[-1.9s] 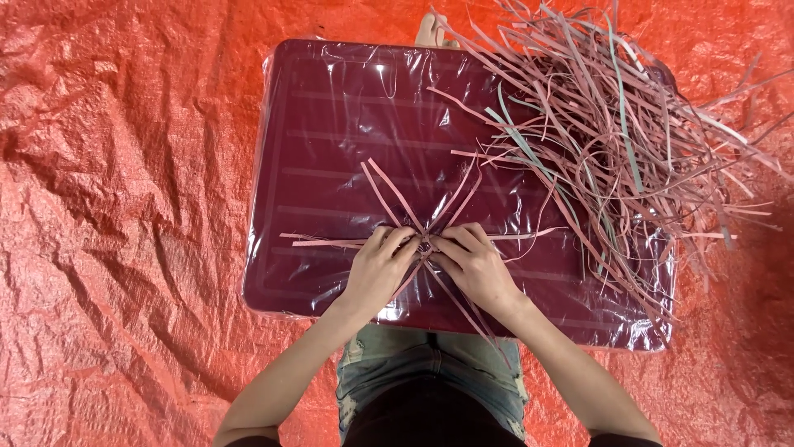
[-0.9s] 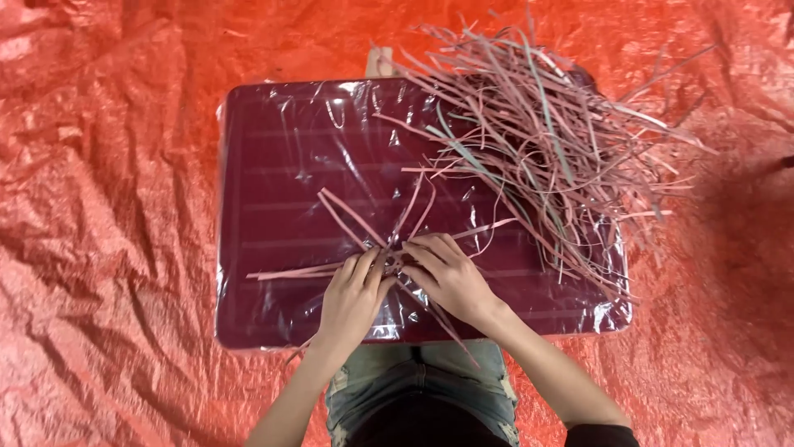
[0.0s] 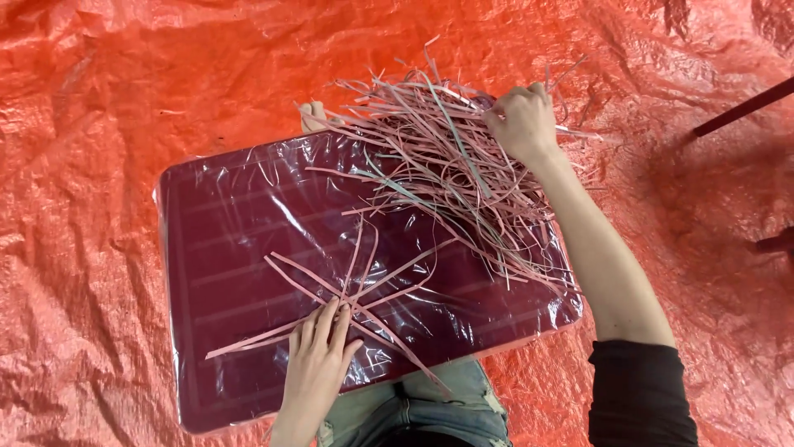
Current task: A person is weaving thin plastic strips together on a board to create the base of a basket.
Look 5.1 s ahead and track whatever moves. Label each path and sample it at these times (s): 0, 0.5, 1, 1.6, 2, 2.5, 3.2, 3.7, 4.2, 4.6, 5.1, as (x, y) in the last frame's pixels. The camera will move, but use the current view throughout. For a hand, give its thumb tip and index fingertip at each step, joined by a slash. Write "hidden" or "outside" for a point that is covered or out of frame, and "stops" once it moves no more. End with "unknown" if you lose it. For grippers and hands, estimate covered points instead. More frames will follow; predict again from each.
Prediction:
thin pink plastic strip: hidden hidden hidden hidden hidden (497, 100) (514, 97) (494, 53) (484, 113) (494, 116) (502, 73)
left hand: (361, 343)/(345, 307) (356, 344)/(341, 310) (356, 346)/(344, 310) (352, 348)/(341, 314) (347, 351)/(334, 316) (346, 352)/(334, 316) (344, 350)/(334, 314) (338, 349)/(327, 314) (338, 354)/(327, 319) (336, 350)/(325, 315) (316, 343)/(304, 312)
right hand: (482, 112)/(496, 116) (503, 110)/(502, 107) (496, 151)/(491, 148) (474, 123)/(474, 117) (481, 100)/(503, 110) (506, 107)/(505, 111) (515, 114)/(513, 97) (498, 61)/(497, 56) (482, 120)/(482, 124) (501, 120)/(496, 118) (511, 72)/(509, 71)

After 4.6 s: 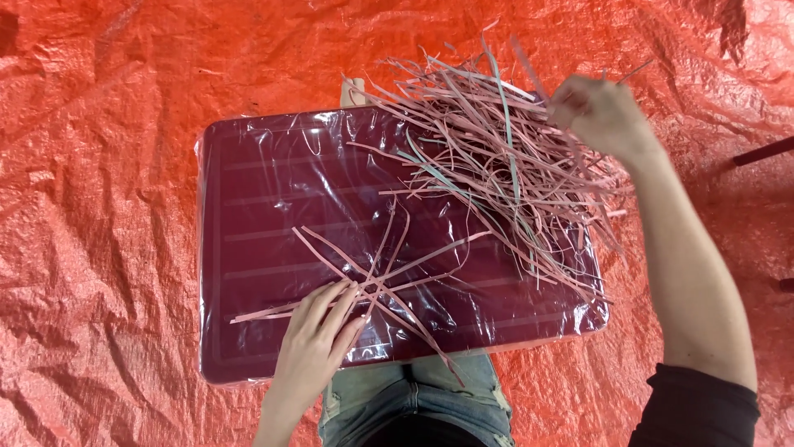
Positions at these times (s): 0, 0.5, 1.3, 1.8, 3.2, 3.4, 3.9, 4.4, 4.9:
thin pink plastic strip: (550, 109) (589, 58) (442, 318) (424, 314) (421, 233) (415, 238) (423, 236) (436, 229) (394, 295)
left hand: (363, 323)/(356, 287) (350, 312)/(343, 280) (360, 346)/(365, 343) (361, 351)/(372, 356) (353, 276)/(329, 248) (353, 275)/(330, 251) (375, 292)/(355, 252) (361, 290)/(355, 270) (364, 295)/(380, 277)
right hand: (557, 114)/(552, 111) (600, 57)/(596, 57) (479, 307)/(453, 318) (442, 311)/(428, 312) (417, 232)/(416, 232) (410, 236)/(409, 233) (425, 238)/(420, 234) (436, 233)/(434, 230) (401, 298)/(395, 303)

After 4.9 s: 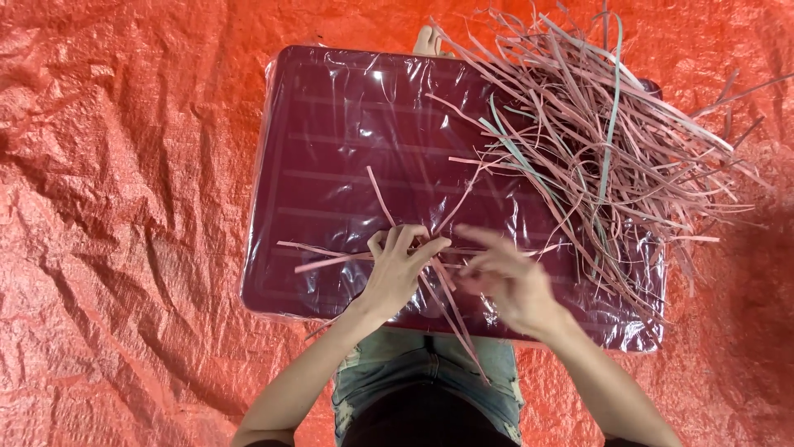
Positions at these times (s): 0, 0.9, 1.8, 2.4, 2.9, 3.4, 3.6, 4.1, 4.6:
star-shaped woven base of pink strips: (424, 255) (421, 251) (423, 250) (422, 252) (421, 254) (409, 262) (387, 259) (400, 226) (407, 247)
thin pink plastic strip: (465, 264) (445, 220) (435, 229) (435, 233) (433, 237) (419, 246) (394, 242) (383, 220) (393, 241)
left hand: (420, 257)/(442, 243) (418, 249)/(394, 201) (418, 248)/(421, 231) (416, 248)/(422, 236) (402, 244)/(414, 216) (396, 235)/(394, 231) (364, 234)/(359, 229) (367, 247)/(369, 250) (379, 256)/(375, 260)
right hand: (471, 269)/(465, 273) (483, 219)/(478, 227) (463, 227)/(464, 227) (459, 233)/(465, 232) (474, 234)/(475, 223) (437, 300)/(435, 289) (483, 266)/(481, 252) (531, 80)/(532, 76) (521, 84)/(524, 81)

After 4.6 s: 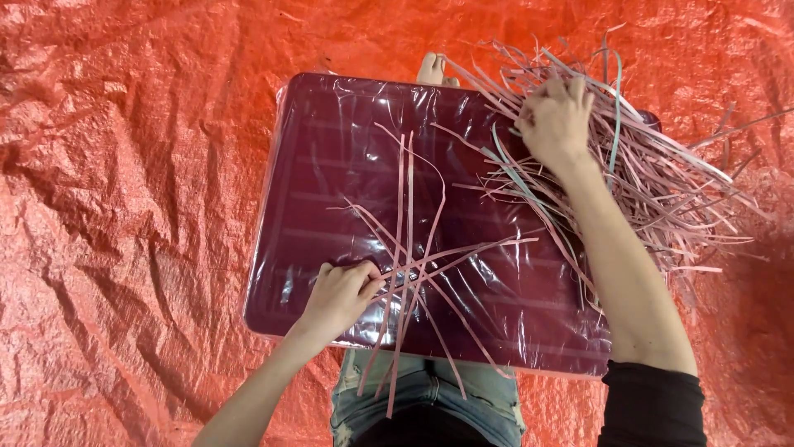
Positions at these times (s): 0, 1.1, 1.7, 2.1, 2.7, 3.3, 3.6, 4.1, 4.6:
thin pink plastic strip: (521, 122) (660, 36) (463, 191) (469, 191) (450, 215) (425, 247) (432, 232) (437, 231) (447, 220)
left hand: (381, 283)/(377, 286) (370, 233)/(346, 200) (385, 255)/(379, 227) (390, 270)/(382, 235) (395, 272)/(394, 251) (393, 257)/(392, 251) (382, 258)/(370, 242) (400, 247)/(390, 219) (398, 251)/(395, 240)
right hand: (523, 117)/(526, 113) (753, 18)/(667, 66) (458, 180)/(456, 178) (468, 187)/(464, 187) (457, 219)/(447, 220) (440, 243)/(433, 244) (451, 240)/(445, 242) (455, 236)/(446, 238) (457, 228)/(452, 231)

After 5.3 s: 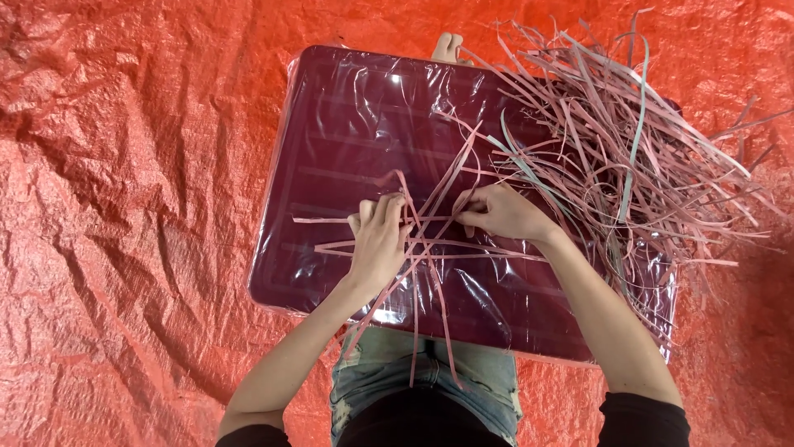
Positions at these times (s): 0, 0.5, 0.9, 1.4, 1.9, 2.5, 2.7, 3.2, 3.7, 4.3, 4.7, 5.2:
left hand: (408, 228)/(406, 207) (432, 284)/(426, 237) (430, 287)/(427, 240) (430, 289)/(424, 238) (428, 287)/(425, 241) (425, 286)/(423, 243) (425, 282)/(424, 238) (426, 281)/(424, 237) (425, 279)/(426, 238) (421, 267)/(413, 223) (425, 268)/(412, 221) (427, 268)/(418, 226)
right hand: (460, 220)/(450, 217) (489, 189)/(489, 186) (403, 193)/(401, 181) (395, 195)/(394, 194) (391, 178)/(391, 180) (396, 175)/(388, 147) (418, 177)/(422, 159) (406, 173)/(404, 168) (413, 162)/(414, 155) (436, 243)/(434, 219) (436, 249)/(437, 224) (436, 247)/(440, 227)

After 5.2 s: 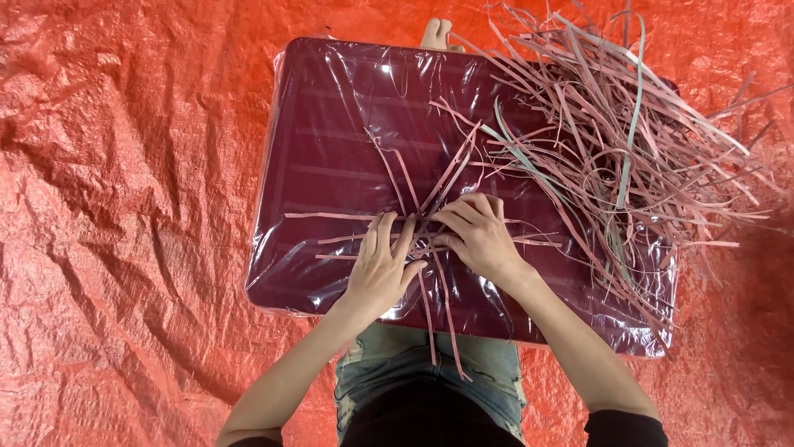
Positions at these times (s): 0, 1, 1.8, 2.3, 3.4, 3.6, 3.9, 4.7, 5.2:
left hand: (425, 261)/(413, 219) (402, 249)/(405, 230) (404, 245)/(408, 223) (397, 243)/(408, 224) (393, 239)/(411, 225) (392, 239)/(410, 223) (404, 252)/(408, 229) (423, 214)/(435, 198) (418, 206)/(425, 205)
right hand: (433, 240)/(435, 219) (430, 250)/(438, 218) (431, 248)/(438, 217) (426, 265)/(439, 219) (422, 250)/(430, 241) (426, 247)/(429, 243) (434, 218)/(429, 203) (430, 220)/(426, 211) (431, 214)/(429, 206)

